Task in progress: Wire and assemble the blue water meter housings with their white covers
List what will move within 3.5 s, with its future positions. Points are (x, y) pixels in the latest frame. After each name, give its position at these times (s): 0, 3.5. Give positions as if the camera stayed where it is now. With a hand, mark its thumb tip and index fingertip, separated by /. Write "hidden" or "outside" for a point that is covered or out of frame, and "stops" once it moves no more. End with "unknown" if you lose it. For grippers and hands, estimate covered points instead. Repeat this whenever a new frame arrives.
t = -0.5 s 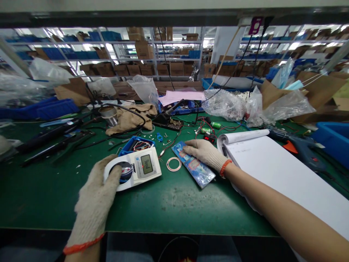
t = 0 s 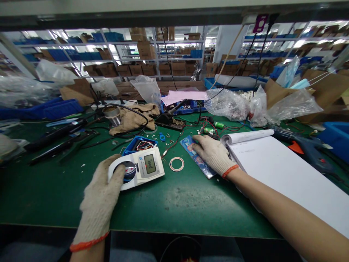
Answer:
left hand: (121, 163)/(116, 159) (128, 160)/(116, 157)

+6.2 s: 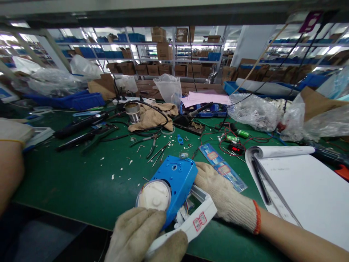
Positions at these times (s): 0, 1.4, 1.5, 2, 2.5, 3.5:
white water meter cover with LCD: (188, 224) (156, 172) (156, 171) (152, 172) (155, 174) (169, 172)
blue water meter housing: (168, 188) (153, 146) (153, 145) (148, 147) (153, 148) (172, 146)
left hand: (164, 229)/(175, 235) (137, 170)/(130, 146) (137, 170)/(128, 147) (138, 169)/(126, 150) (138, 175)/(135, 148) (173, 137)/(173, 139)
right hand: (189, 200)/(183, 179) (198, 179)/(195, 175) (199, 177)/(196, 175) (194, 179)/(189, 169) (198, 175)/(189, 174) (200, 164)/(194, 161)

